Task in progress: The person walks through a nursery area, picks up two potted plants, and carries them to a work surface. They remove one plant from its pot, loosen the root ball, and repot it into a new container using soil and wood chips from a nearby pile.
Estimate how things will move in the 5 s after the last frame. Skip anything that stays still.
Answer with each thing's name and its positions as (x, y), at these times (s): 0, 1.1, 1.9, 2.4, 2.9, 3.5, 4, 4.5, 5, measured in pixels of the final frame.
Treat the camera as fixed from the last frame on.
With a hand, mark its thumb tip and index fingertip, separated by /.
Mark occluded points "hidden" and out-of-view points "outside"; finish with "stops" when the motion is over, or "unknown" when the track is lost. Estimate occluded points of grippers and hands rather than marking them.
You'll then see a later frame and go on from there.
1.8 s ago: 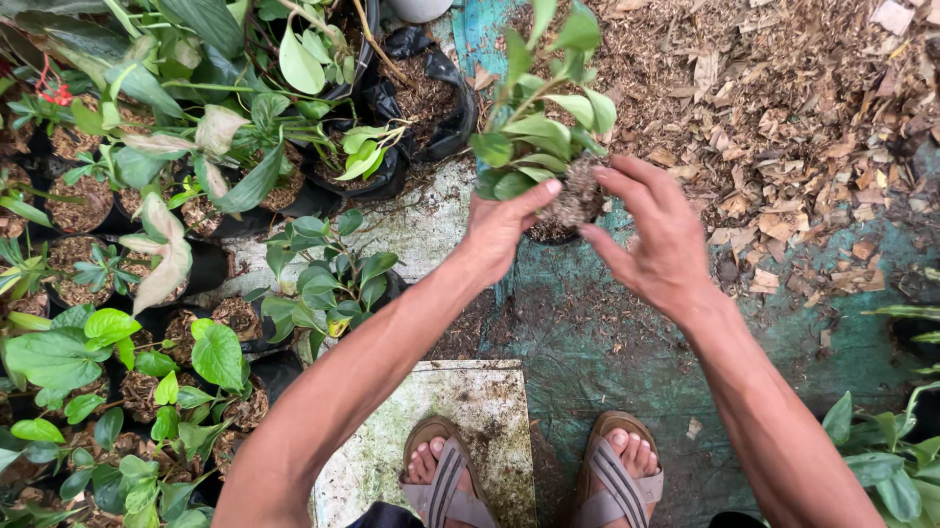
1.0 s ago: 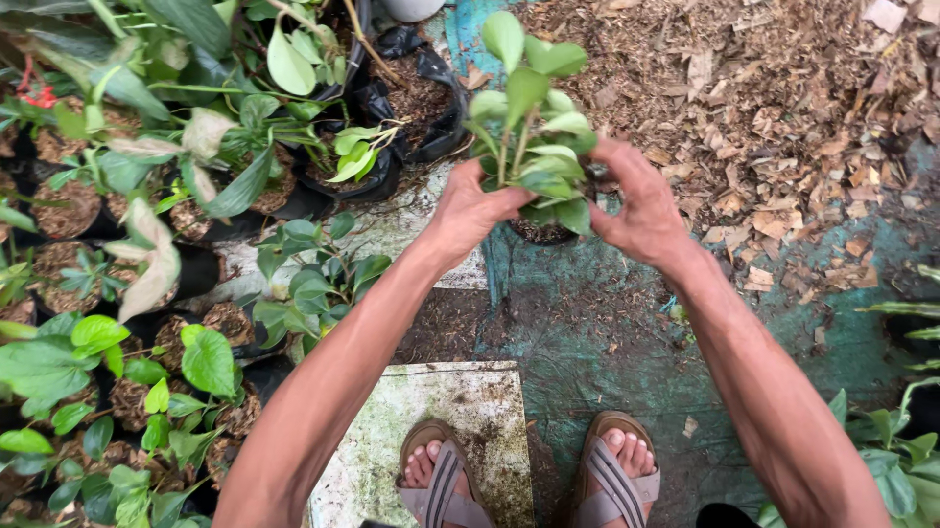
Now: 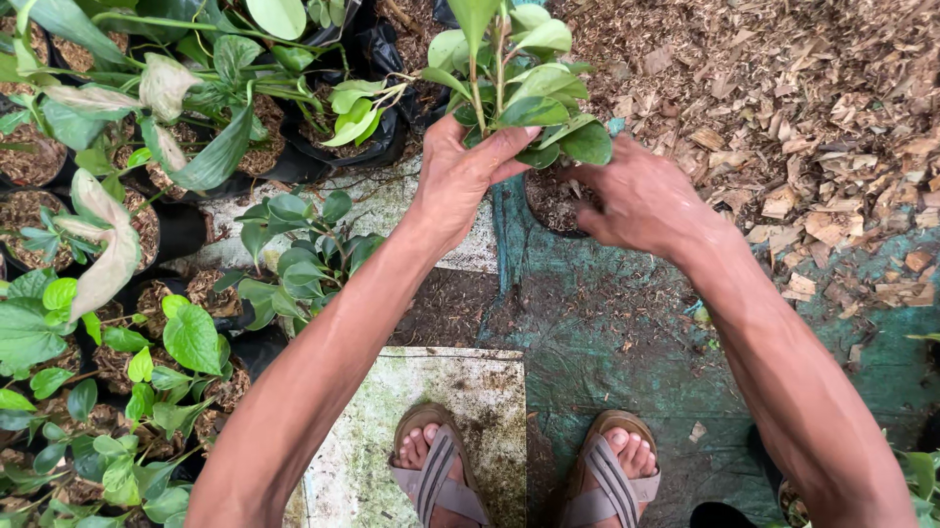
small plant with oval green leaves: (507, 91) (487, 72) (478, 73) (473, 73) (458, 74) (445, 66) (457, 77) (468, 91) (508, 87)
small black plastic pot: (567, 191) (679, 115) (691, 131) (749, 109) (672, 128) (580, 150) (578, 193) stops
left hand: (525, 130)/(526, 113) (497, 102)/(506, 81) (480, 103)/(487, 82) (479, 111)/(485, 87) (465, 102)/(471, 81) (447, 94)/(454, 80) (463, 112)/(465, 90) (473, 129)/(481, 110) (514, 120)/(523, 101)
right hand: (577, 218)/(563, 181) (698, 118)/(722, 78) (691, 144)/(744, 89) (745, 149)/(796, 60) unknown

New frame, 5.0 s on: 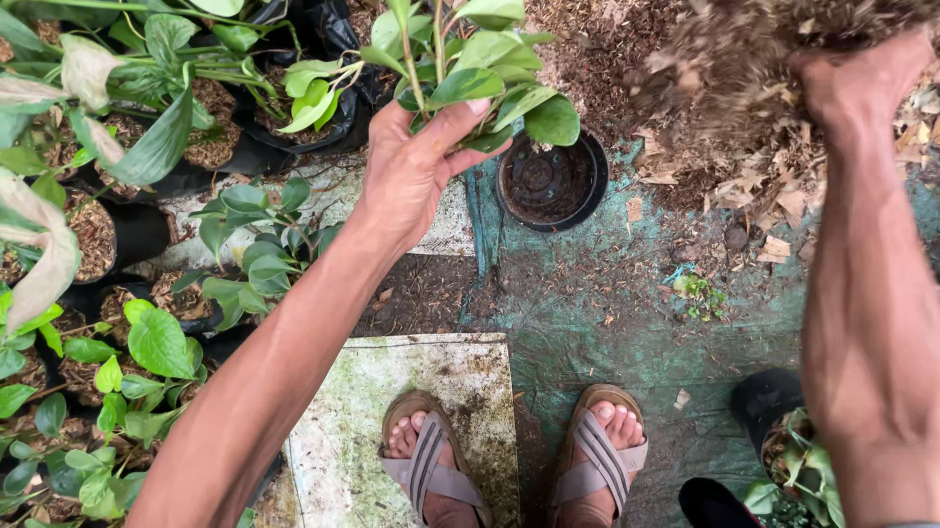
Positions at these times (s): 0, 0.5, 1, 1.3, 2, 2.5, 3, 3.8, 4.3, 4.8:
small plant with oval green leaves: (467, 70) (452, 44) (457, 49) (461, 67) (526, 103) (535, 90) (533, 130) (538, 98) (529, 76) (531, 66)
left hand: (475, 106)/(484, 84) (454, 73)/(462, 41) (460, 75)/(473, 50) (466, 96)/(472, 74) (505, 127)/(520, 128) (547, 144)/(547, 136) (550, 208)/(538, 177) (561, 150)/(548, 130) (563, 116)/(544, 112) (563, 117)/(547, 110)
right hand: (808, 51)/outside (588, 131)/(615, 112) (551, 188)/(522, 159) (605, 172)/(589, 158) (590, 215)/(601, 132) (558, 178)/(567, 133) (568, 190)/(560, 172) (645, 156)/(668, 107) (674, 112)/(676, 107) (574, 206)/(573, 186)

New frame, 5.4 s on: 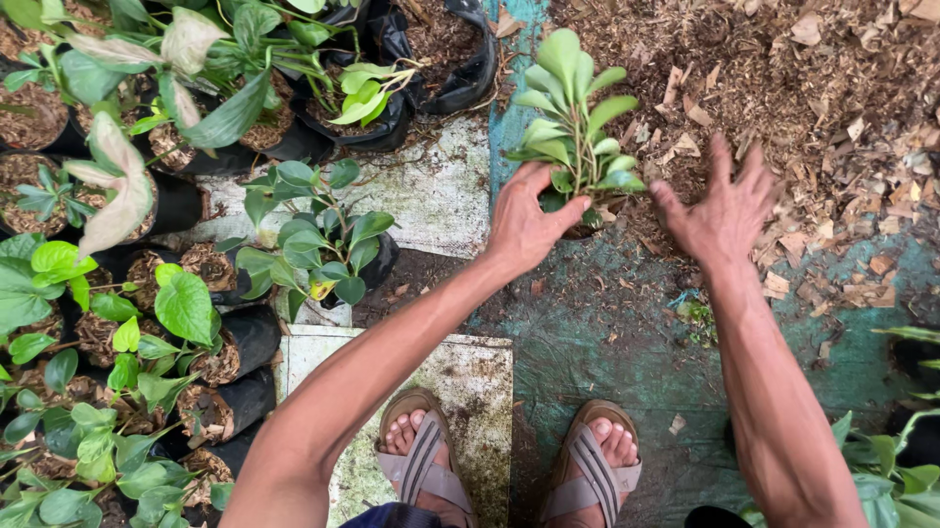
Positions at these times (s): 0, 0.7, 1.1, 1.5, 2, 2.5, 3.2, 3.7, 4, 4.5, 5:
small plant with oval green leaves: (576, 135) (632, 170) (636, 193) (636, 189) (628, 154) (623, 148) (605, 97) (605, 93) (601, 103) (597, 124) (588, 133)
left hand: (584, 207)/(575, 177) (593, 234)/(602, 222) (602, 215)/(614, 199) (590, 219)/(605, 214) (575, 206)/(591, 186) (596, 211)/(575, 159) (595, 155)/(570, 128) (606, 149)/(566, 114) (602, 165)/(560, 132) (553, 205)/(556, 156) (535, 198)/(553, 174)
right hand: (655, 184)/(713, 135) (686, 11)/(682, 4) (576, 162)/(566, 150) (547, 161)/(570, 163) (628, 24)/(602, 51) (662, 169)/(700, 98) (646, 243)/(638, 209) (573, 218)/(590, 182) (550, 234)/(563, 196) (601, 219)/(635, 194) (590, 214)/(627, 160)

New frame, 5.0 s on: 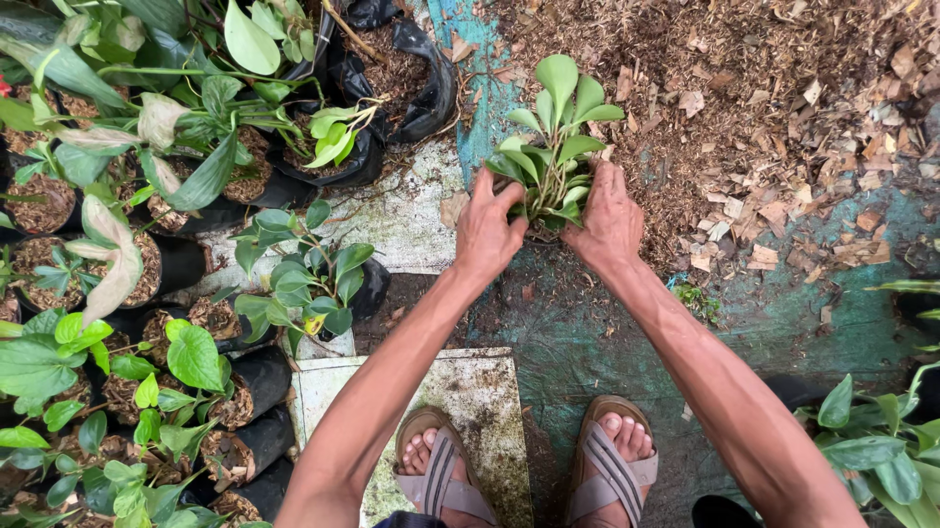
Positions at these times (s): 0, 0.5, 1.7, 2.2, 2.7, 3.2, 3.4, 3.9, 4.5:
small plant with oval green leaves: (555, 153) (548, 139) (581, 142) (591, 145) (595, 161) (608, 216) (608, 215) (609, 234) (606, 222)
small black plastic pot: (549, 205) (549, 205) (559, 189) (567, 191) (550, 174) stops
left hand: (514, 222)/(526, 197) (523, 219)/(528, 191) (556, 223)/(554, 133) (561, 221)/(555, 135) (560, 207)/(571, 170) (556, 235)/(584, 206) (549, 239)/(583, 208) (545, 252)/(582, 221) (546, 248)/(575, 211)
right hand: (572, 227)/(599, 171) (574, 204)/(598, 157) (567, 161)/(601, 126) (600, 183)/(597, 166) (632, 118)/(658, 43) (622, 142)/(624, 100) (614, 125)/(608, 106) (575, 184)/(547, 134) (526, 134)/(546, 151)

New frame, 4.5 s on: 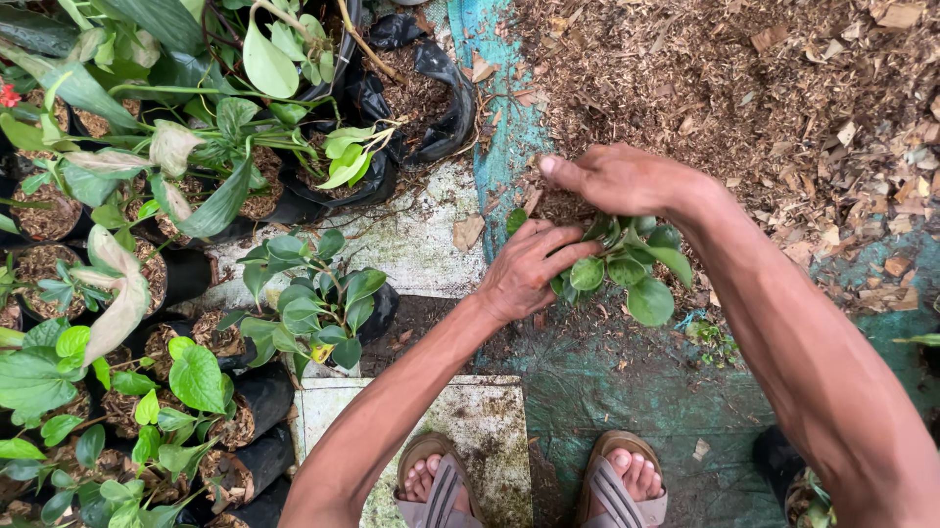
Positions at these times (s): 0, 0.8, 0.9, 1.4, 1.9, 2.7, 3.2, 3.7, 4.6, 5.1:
small plant with oval green leaves: (624, 257) (580, 173) (555, 174) (553, 160) (547, 147) (534, 130) (532, 115) (533, 127) (564, 153) (557, 153)
left hand: (559, 278)/(593, 246) (538, 258)/(525, 178) (543, 257)/(520, 180) (577, 238)/(546, 155) (569, 220)/(545, 156) (571, 201)/(539, 162) (564, 187)/(529, 170) (573, 208)/(548, 154) (548, 207)/(552, 172) (544, 204)/(535, 161)
right hand: (547, 168)/(565, 181) (603, 222)/(608, 204) (620, 202)/(602, 179) (621, 185)/(588, 145) (630, 160)/(605, 124) (670, 174)/(670, 171) (574, 249)/(583, 219) (543, 263)/(554, 232) (576, 199)/(591, 166) (587, 212)/(594, 185)

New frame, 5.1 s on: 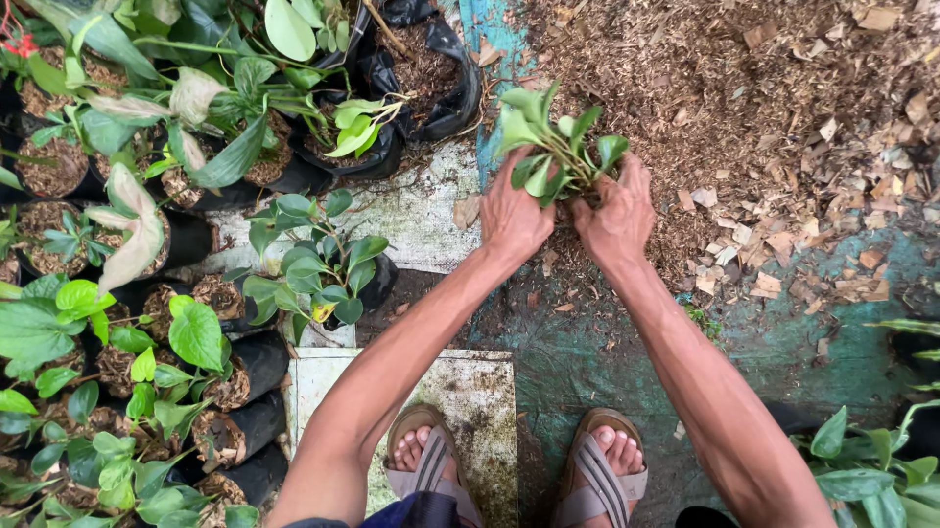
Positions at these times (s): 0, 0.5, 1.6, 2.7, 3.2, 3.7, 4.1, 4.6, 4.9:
small plant with oval green leaves: (558, 147) (545, 144) (567, 131) (557, 137) (551, 134) (552, 149) (543, 148) stops
left hand: (543, 196)/(537, 153) (546, 201)/(537, 150) (552, 195)/(540, 153) (550, 224)/(529, 161) (518, 174)/(542, 150) (541, 201)/(545, 166) (526, 211)/(533, 179) (536, 219)/(525, 152) (542, 215)/(518, 151)
right hand: (584, 206)/(592, 181) (654, 171)/(652, 150) (632, 237)/(620, 206) (581, 238)/(578, 212) (528, 251)/(535, 209) (605, 187)/(606, 171) (597, 167)/(575, 146) (615, 187)/(635, 142) (604, 189)/(613, 163)

